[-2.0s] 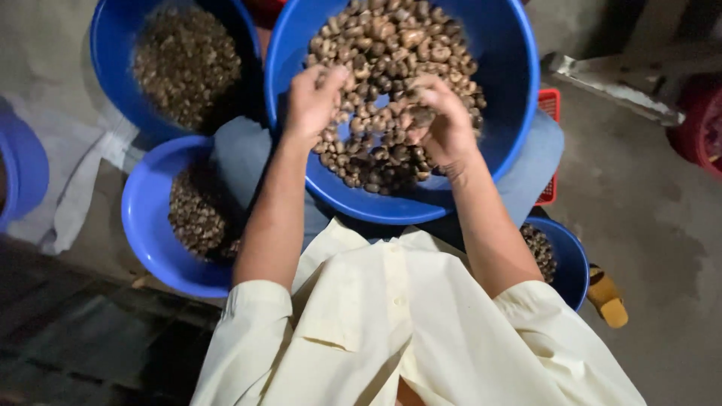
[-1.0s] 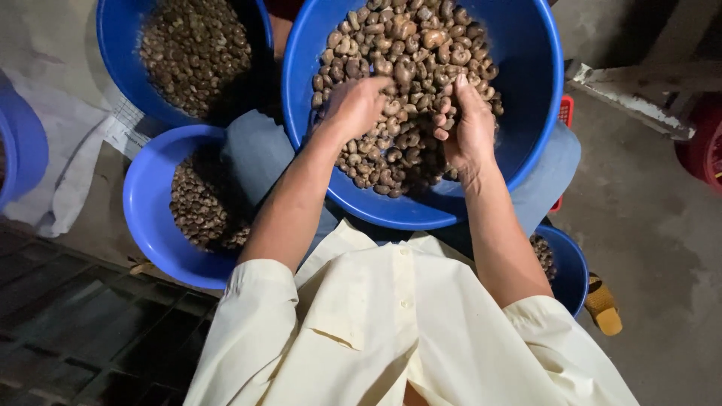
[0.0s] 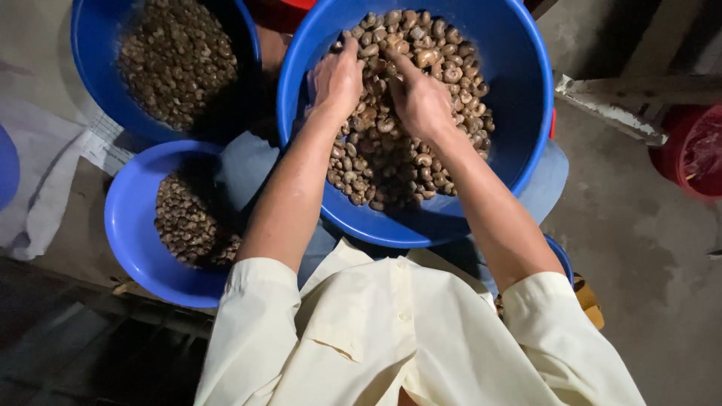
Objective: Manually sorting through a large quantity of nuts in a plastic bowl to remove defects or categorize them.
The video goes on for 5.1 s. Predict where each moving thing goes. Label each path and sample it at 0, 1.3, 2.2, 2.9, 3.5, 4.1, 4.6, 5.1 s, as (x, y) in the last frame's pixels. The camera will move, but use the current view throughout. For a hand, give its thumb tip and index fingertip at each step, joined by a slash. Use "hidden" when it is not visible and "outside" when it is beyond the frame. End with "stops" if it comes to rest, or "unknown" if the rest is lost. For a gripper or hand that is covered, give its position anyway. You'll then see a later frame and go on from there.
handful of cashew nuts: hidden hidden (449, 89) (457, 89) (466, 90) (423, 93) (406, 103) (390, 112)
handful of cashew nuts: hidden (343, 52) (358, 64) (335, 45) (332, 45) (328, 46) (327, 42) hidden
left hand: (356, 62)/(353, 56) (352, 13)/(355, 22) (372, 36)/(375, 45) (360, 44)/(362, 39) (357, 56)/(356, 40) (332, 11)/(350, 3) (322, 2)/(344, 6) (395, 58)/(398, 57)
right hand: (405, 82)/(393, 48) (415, 85)/(400, 57) (457, 53)/(449, 77) (377, 79)/(372, 62) (478, 80)/(461, 63) (414, 62)/(416, 65) (378, 37)/(380, 20) (412, 69)/(386, 71)

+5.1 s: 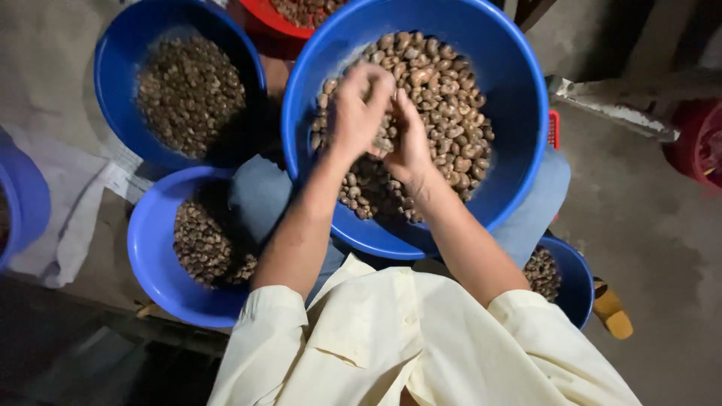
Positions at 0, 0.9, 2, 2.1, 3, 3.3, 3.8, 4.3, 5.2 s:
handful of cashew nuts: (386, 133) (599, 241) hidden hidden hidden hidden hidden hidden hidden
left hand: (386, 83)/(388, 81) (425, 165)/(402, 129) (340, 93)/(334, 84) (335, 102)/(346, 93) (346, 148)/(357, 142) (360, 144)/(360, 146) (357, 124)/(366, 121) (355, 127)/(362, 115) (355, 139)/(354, 137)
right hand: (403, 91)/(379, 93) (635, 231)/(615, 219) (604, 219)/(608, 201) (556, 188)/(579, 167) (401, 142)/(404, 96) (421, 141)/(419, 100) (413, 128)/(418, 109) (379, 131)/(380, 118) (432, 91)/(429, 107)

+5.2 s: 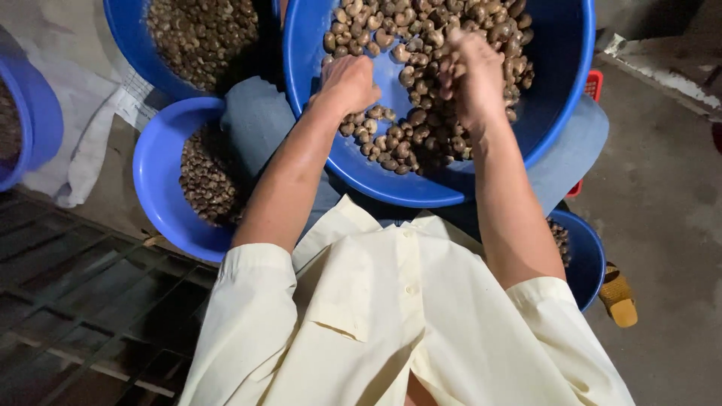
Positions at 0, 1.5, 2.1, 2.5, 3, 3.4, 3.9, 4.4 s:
handful of cashew nuts: (452, 72) hidden hidden (458, 54) hidden hidden hidden hidden
handful of cashew nuts: hidden hidden hidden hidden hidden (332, 42) (359, 49) (374, 41)
left hand: (364, 88)/(363, 86) (379, 60)/(379, 57) (374, 37)/(372, 48) (349, 67)/(352, 82) (364, 82)/(358, 81) outside (373, 12)/(377, 21) (391, 41)/(390, 45)
right hand: (456, 33)/(450, 53) (389, 84)/(390, 94) (376, 121)/(383, 111) (474, 18)/(460, 27) (393, 66)/(386, 46) (390, 59)/(389, 56) (472, 36)/(471, 54) (432, 54)/(431, 48)

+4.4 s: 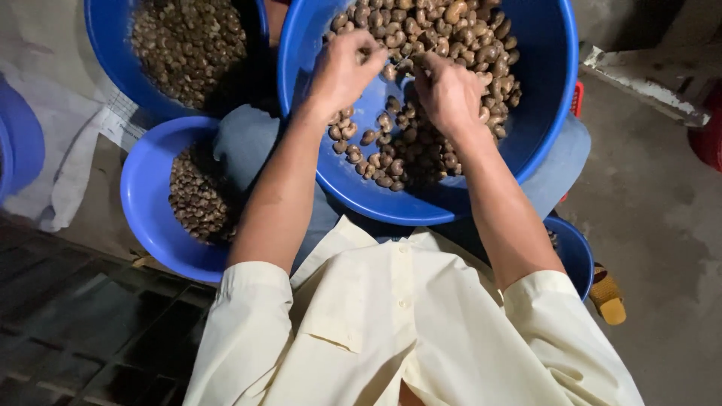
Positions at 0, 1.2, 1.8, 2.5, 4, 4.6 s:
handful of cashew nuts: hidden (457, 86) hidden hidden (430, 116) hidden
left hand: (379, 55)/(378, 58) (383, 82)/(388, 66) (374, 124)/(377, 130) (379, 127)/(378, 142) (363, 159)/(359, 155) (393, 140)/(385, 140)
right hand: (419, 67)/(418, 61) (429, 84)/(432, 86) (404, 106)/(419, 98) (406, 121)/(412, 126) (418, 83)/(416, 98) (423, 72)/(425, 54)

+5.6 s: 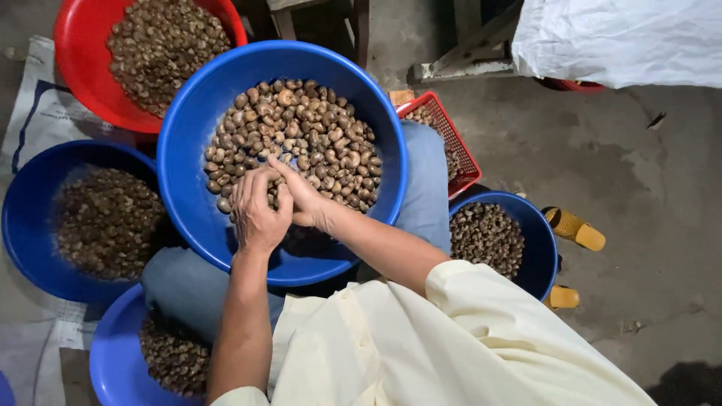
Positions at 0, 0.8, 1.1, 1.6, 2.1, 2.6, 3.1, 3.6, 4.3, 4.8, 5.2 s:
handful of cashew nuts: (276, 192) (471, 161) (497, 224) (499, 241) hidden hidden hidden hidden hidden hidden hidden
left hand: (280, 183)/(279, 174) (266, 176)/(249, 149) (272, 187)/(269, 154) (206, 193)/(214, 163) (237, 183)/(235, 179) (247, 178)/(255, 174) (260, 183)/(267, 181) (244, 175)/(254, 164) (253, 177)/(260, 161) (255, 172)/(257, 158) (274, 168)/(283, 163)
right hand: (273, 156)/(259, 175) (483, 139)/(471, 140) (508, 205)/(504, 211) (503, 218)/(495, 218) (367, 145)/(359, 118) (282, 221)/(270, 198) (297, 143)/(294, 136) (303, 114)/(300, 110) (321, 164)/(320, 147) (320, 146)/(319, 140) (305, 144)/(314, 135)

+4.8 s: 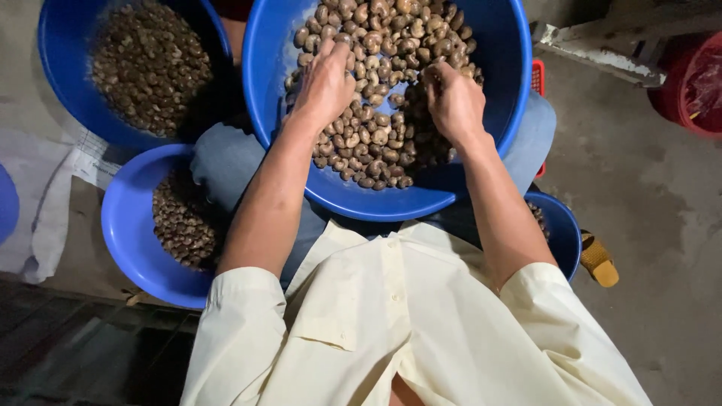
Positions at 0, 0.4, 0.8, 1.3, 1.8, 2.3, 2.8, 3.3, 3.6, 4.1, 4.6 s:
handful of cashew nuts: hidden hidden (468, 54) (462, 62) (457, 69) (451, 76) (464, 71) (477, 65) (485, 62) (476, 71) hidden
left hand: (339, 78)/(349, 63) (364, 84)/(375, 82) (348, 69)/(350, 74) (323, 69)/(338, 60) (355, 94)/(362, 92) (357, 87)/(360, 88) (367, 113)/(366, 114) (371, 77)/(390, 64) (379, 83)/(387, 79) (381, 67)/(382, 67) (373, 62)/(373, 61)
right hand: (429, 81)/(430, 74) (411, 70)/(423, 64) (490, 25)/(467, 19) (417, 90)/(423, 87) (411, 100)/(421, 89) (454, 47)/(454, 51) (422, 62)/(427, 64) (401, 80)/(413, 76) (507, 37)/(494, 23) (505, 31)/(480, 50) (409, 89)/(418, 76)

